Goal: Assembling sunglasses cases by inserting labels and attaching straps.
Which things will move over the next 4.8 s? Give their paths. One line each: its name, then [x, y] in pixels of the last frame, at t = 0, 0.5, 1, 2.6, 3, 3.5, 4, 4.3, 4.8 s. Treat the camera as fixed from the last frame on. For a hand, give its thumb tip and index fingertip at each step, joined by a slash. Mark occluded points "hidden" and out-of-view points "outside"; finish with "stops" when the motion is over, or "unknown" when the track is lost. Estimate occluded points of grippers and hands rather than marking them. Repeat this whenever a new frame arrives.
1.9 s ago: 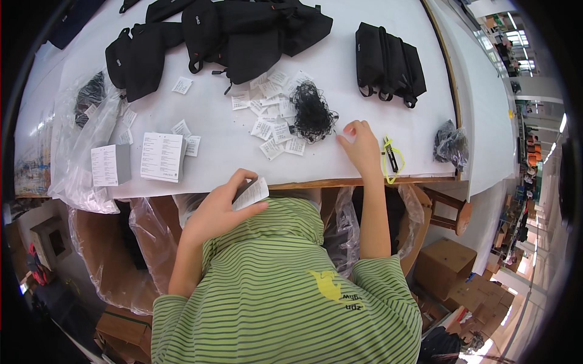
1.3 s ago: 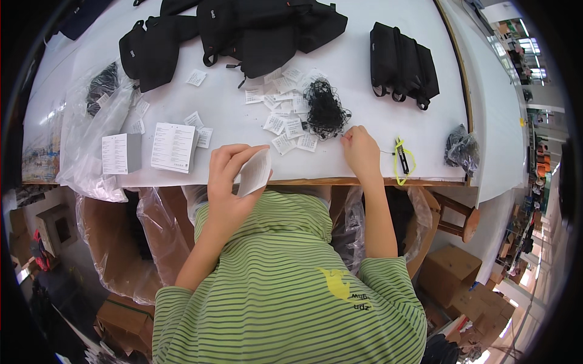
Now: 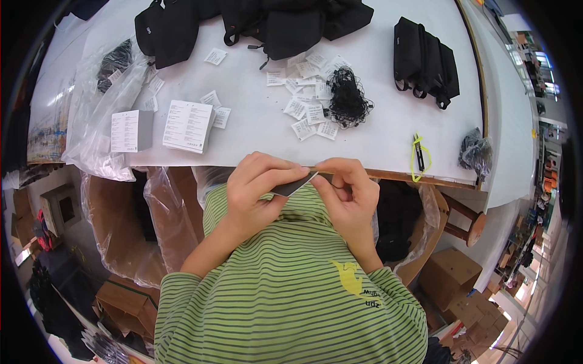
folded grey and white hang tag: [293, 186] [278, 213] [270, 188] [290, 142] [278, 174] [276, 180] [281, 180] [283, 179] [284, 175]
black zippered sunglasses case: [239, 15] [239, 15] [239, 15] [258, 103] [256, 112] stops
black tag string: [316, 173] [293, 203] [290, 167] hidden [276, 161] [271, 159] [274, 157] [277, 157] [275, 162]
left hand: [294, 181]/[301, 170] [287, 195]/[287, 195] [294, 154]/[288, 156] [267, 155]/[269, 141] [246, 147]/[246, 145] [263, 159]/[264, 153] [268, 164]/[266, 161] [271, 166]/[268, 163] [271, 168]/[266, 168]
right hand: [312, 178]/[321, 168] [298, 204]/[303, 193] [293, 180]/[293, 172] [280, 157]/[280, 151] [294, 162]/[294, 149] [276, 172]/[277, 164] [281, 156]/[280, 157] [287, 155]/[283, 158] [280, 164]/[282, 163]

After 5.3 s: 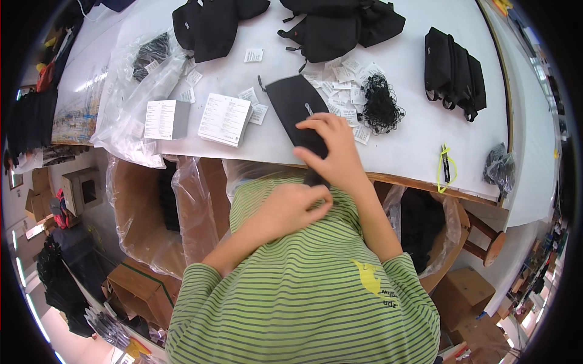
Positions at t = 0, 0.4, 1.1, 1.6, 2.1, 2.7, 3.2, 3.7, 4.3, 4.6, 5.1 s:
folded grey and white hang tag: [315, 179] [336, 190] [334, 186] [332, 183] [328, 184] [334, 180] [328, 187] [333, 181] [402, 196] [428, 171] [423, 142]
black zippered sunglasses case: [300, 114] [314, 128] [303, 168] [320, 130] [310, 139] [314, 136] [312, 146] [310, 127] [316, 126] [316, 126] [320, 148]
black tag string: hidden hidden hidden hidden hidden hidden hidden [359, 165] [379, 171] [396, 154] [386, 157]
left hand: [331, 206]/[328, 200] [315, 168]/[315, 153] [297, 179]/[307, 173] [308, 205]/[329, 174] [273, 224]/[301, 217] [208, 311]/[245, 327] [307, 166]/[312, 149] [305, 146]/[301, 135] [317, 143]/[315, 116] [312, 142]/[310, 120] [312, 166]/[312, 156]
right hand: [303, 149]/[307, 133] [343, 139]/[336, 126] [332, 171]/[322, 158] [344, 138]/[340, 127] [336, 150]/[331, 139] [338, 147]/[335, 137] [346, 175]/[355, 150] [343, 181]/[347, 172] [395, 201]/[402, 191] [424, 173]/[425, 169] [431, 136]/[421, 139]

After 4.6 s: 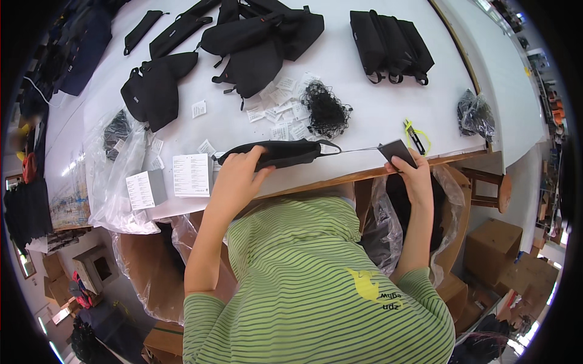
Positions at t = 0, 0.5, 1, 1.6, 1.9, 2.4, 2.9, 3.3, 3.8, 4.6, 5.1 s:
folded grey and white hang tag: [397, 154] [382, 127] [373, 124] hidden hidden hidden hidden hidden hidden hidden hidden
black zippered sunglasses case: [271, 155] [279, 174] [282, 173] [273, 170] [276, 173] [277, 172] [283, 173] [282, 174] [242, 166] [288, 186] [268, 167]
left hand: [272, 170]/[264, 151] [278, 193]/[275, 184] [282, 193]/[279, 183] [282, 190]/[281, 176] [282, 188]/[282, 181] [279, 137]/[274, 122] [279, 158]/[275, 150] [281, 182]/[275, 167] [263, 180]/[225, 158] [297, 202]/[296, 173] [275, 173]/[280, 162]
right hand: [394, 157]/[393, 153] [388, 118]/[379, 126] [364, 123]/[365, 115] [287, 182]/[293, 161] [303, 189]/[306, 175] [303, 183]/[312, 173] [303, 182]/[312, 173] [305, 177]/[306, 165] [291, 174]/[293, 167] [304, 138]/[296, 122] [293, 170]/[295, 163]

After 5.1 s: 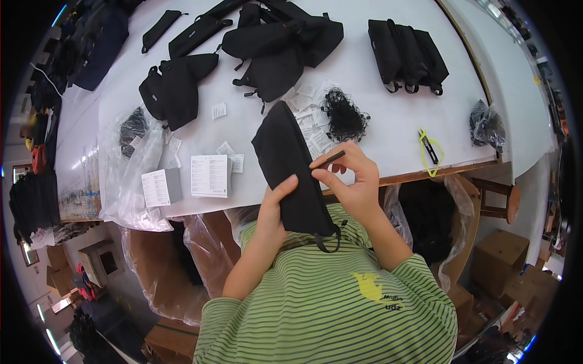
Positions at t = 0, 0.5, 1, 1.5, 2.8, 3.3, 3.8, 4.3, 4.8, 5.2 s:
black zippered sunglasses case: [290, 170] [266, 160] [266, 166] [288, 173] [401, 119] [393, 126] [486, 70] [434, 56] stops
folded grey and white hang tag: hidden hidden hidden hidden [225, 161] [225, 161] [225, 161] [211, 175] [208, 171] [204, 177]
left hand: [295, 176]/[300, 165] [260, 157]/[276, 156] [260, 175]/[272, 160] [268, 189]/[251, 159] outside outside [233, 182]/[230, 171] [205, 175]/[189, 169] [203, 169]/[187, 167] [204, 176]/[196, 175]
right hand: [315, 173]/[317, 167] [304, 211]/[308, 206] [293, 206]/[296, 171] [324, 182]/[322, 164] [402, 149]/[439, 135] [401, 156]/[410, 143] [481, 92]/[487, 90] [441, 80]/[445, 68] [398, 87]/[402, 82] [361, 111]/[364, 107]

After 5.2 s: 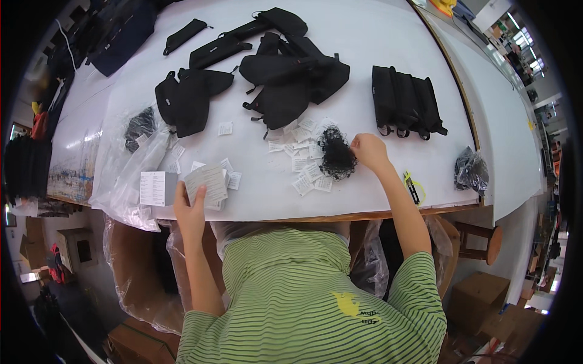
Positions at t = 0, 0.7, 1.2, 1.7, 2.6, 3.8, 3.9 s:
folded grey and white hang tag: [206, 185] [242, 190] [258, 192] [278, 196] [288, 218] [380, 141] [389, 139]
black tag string: hidden [348, 136] [375, 138] [311, 187] [308, 214] [366, 163] [373, 164]
left hand: [201, 186]/[193, 184] [270, 193]/[251, 173] [283, 198]/[268, 180] [293, 201]/[294, 188] [298, 223]/[302, 210] [344, 177]/[347, 175] [343, 179]/[346, 175]
right hand: [352, 150]/[355, 146] [358, 115]/[355, 95] [400, 120]/[401, 102] [322, 191]/[319, 164] [311, 215]/[313, 210] [409, 142]/[406, 145] [418, 142]/[414, 145]

